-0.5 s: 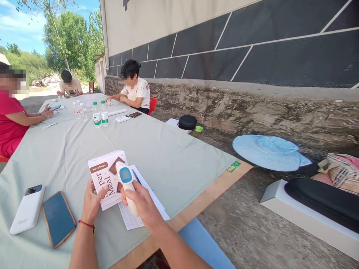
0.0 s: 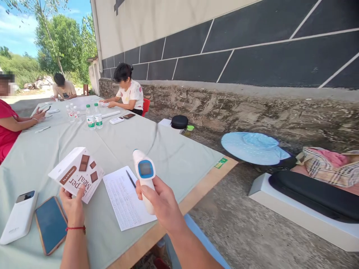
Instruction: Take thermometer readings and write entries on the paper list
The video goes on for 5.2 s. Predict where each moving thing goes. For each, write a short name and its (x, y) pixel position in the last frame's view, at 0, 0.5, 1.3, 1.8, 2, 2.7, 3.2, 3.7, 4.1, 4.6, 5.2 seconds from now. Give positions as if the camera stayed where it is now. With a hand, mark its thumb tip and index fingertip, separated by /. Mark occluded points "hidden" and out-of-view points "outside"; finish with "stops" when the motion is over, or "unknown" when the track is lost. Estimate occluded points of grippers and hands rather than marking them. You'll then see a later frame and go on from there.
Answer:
white and brown Super Meal box: (77, 174) (82, 171) (86, 171) stops
white and blue infrared thermometer: (146, 176) (147, 167) (157, 172) stops
black pen: (132, 181) (132, 181) (133, 180) (139, 167) (138, 169) (134, 175) (135, 174) (135, 176) (136, 175) stops
left hand: (83, 183)/(71, 182) (92, 186)/(63, 181) (127, 205)/(121, 185) (131, 214)/(124, 190) stops
right hand: (140, 185)/(140, 191) (149, 174)/(148, 166) (133, 175)/(127, 171) (135, 172)/(131, 173) (132, 180)/(132, 180) (131, 184)/(131, 185) stops

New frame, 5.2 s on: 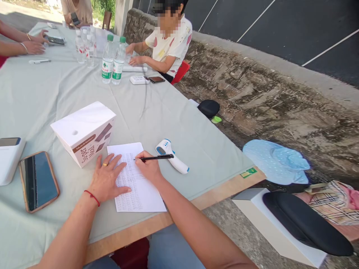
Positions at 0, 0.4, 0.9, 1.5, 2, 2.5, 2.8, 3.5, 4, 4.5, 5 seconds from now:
white and brown Super Meal box: (84, 134) (84, 134) (84, 134) (84, 134) (79, 131) (97, 143) (105, 147) (104, 149) (104, 148) (104, 148) (78, 133)
white and blue infrared thermometer: (171, 156) (171, 156) (171, 156) (171, 156) (166, 148) (175, 159) (141, 167) (126, 161) (127, 160) (126, 161) (167, 144)
black pen: (154, 157) (154, 157) (156, 157) (154, 163) (136, 164) stops
left hand: (128, 189)/(126, 165) (128, 190)/(126, 165) (128, 190)/(126, 166) (128, 185)/(126, 166) (90, 150)/(57, 135) (90, 153)/(85, 142) (100, 157)/(91, 145) (101, 160)/(92, 147) (102, 160)/(92, 147) (99, 161)/(92, 145) (87, 151)/(66, 140)
right hand: (137, 160)/(136, 161) (137, 160)/(136, 161) (138, 160)/(137, 161) (144, 151)/(140, 148) (161, 152)/(168, 142) (163, 169)/(155, 167) (133, 170)/(129, 182) (118, 162)/(118, 170) (119, 163)/(117, 171) (117, 163)/(118, 173) (165, 153)/(165, 145)

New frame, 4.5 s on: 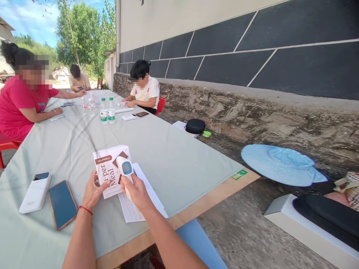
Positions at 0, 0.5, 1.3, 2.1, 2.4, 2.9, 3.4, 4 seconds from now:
white and brown Super Meal box: (112, 171) (93, 162) (93, 157) stops
white and blue infrared thermometer: (126, 173) (160, 162) (167, 167) stops
black pen: (139, 182) (139, 182) (141, 181) (153, 176) (152, 171) stops
left hand: (110, 180)/(103, 170) (100, 174)/(85, 168) (128, 193)/(126, 181) (131, 200)/(127, 182) stops
right hand: (121, 175)/(123, 185) (159, 170)/(159, 163) (139, 178)/(136, 171) (140, 176)/(138, 174) (140, 176)/(140, 177) stops

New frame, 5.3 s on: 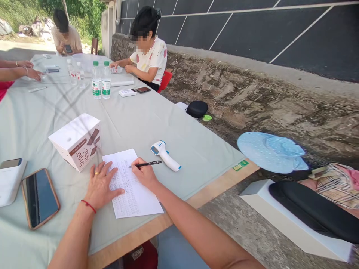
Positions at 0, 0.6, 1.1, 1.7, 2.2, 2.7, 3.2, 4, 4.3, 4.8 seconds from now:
white and brown Super Meal box: (76, 142) (76, 142) (76, 142) (71, 145) (96, 156) (96, 157) (95, 157) (96, 157) (96, 156) (77, 148)
white and blue infrared thermometer: (165, 155) (165, 155) (165, 155) (160, 151) (138, 174) (111, 166) (112, 166) (112, 167) (121, 171) (169, 178)
black pen: (146, 164) (146, 163) (149, 171) (153, 187) stops
left hand: (121, 190)/(118, 171) (121, 190)/(117, 171) (109, 173)/(101, 164) (77, 159)/(63, 154) (91, 165)/(84, 153) (93, 167)/(88, 153) (93, 168)/(87, 155) (93, 168)/(87, 155) (93, 167)/(87, 156) (82, 161)/(67, 156)
right hand: (133, 167)/(133, 169) (134, 166)/(134, 168) (137, 161)/(134, 159) (158, 157)/(164, 150) (134, 179)/(134, 183) (108, 167)/(109, 174) (108, 168)/(109, 177) (108, 169)/(110, 179) (116, 174)/(114, 179) (160, 186)/(154, 198)

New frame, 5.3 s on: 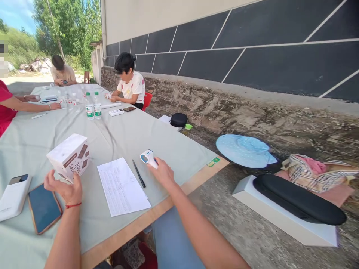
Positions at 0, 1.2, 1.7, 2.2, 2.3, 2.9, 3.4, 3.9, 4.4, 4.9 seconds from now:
white and blue infrared thermometer: (150, 159) (157, 169) stops
left hand: (77, 174)/(53, 170) (117, 198)/(114, 182) (119, 201)/(116, 184) (119, 200)/(116, 185) (119, 200)/(116, 185) (119, 200)/(116, 185) (119, 200)/(116, 184) (119, 201)/(116, 184) (119, 200)/(115, 184) (100, 181)/(95, 175)
right hand: (149, 164)/(151, 160) (132, 167)/(128, 167) (127, 177)/(128, 179) (126, 178)/(128, 180) (126, 178)/(128, 180) (126, 178)/(128, 180) (127, 177)/(129, 179) (127, 177)/(129, 179) (128, 177)/(130, 179) (130, 171)/(128, 169)

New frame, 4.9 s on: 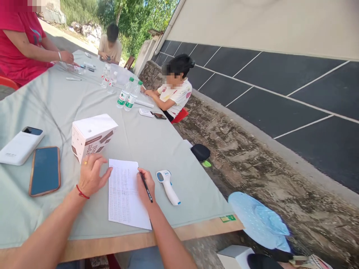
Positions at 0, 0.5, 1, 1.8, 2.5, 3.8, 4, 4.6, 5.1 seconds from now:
white and brown Super Meal box: (93, 137) (103, 147) (113, 157) (113, 157) (113, 158) (112, 158) (111, 154) (100, 143) (90, 132)
white and blue infrared thermometer: (168, 186) (164, 178) (147, 184) (128, 171) (128, 171) (139, 178) (147, 182) (167, 172) (173, 178)
black pen: (146, 187) (136, 182) stops
right hand: (139, 174)/(137, 171) (160, 180)/(166, 176) (141, 182)/(135, 184) (119, 168)/(117, 167) (119, 168)/(118, 167) (127, 177)/(127, 184) (131, 180)/(131, 187) (156, 177)/(159, 172) (156, 175)/(156, 171)

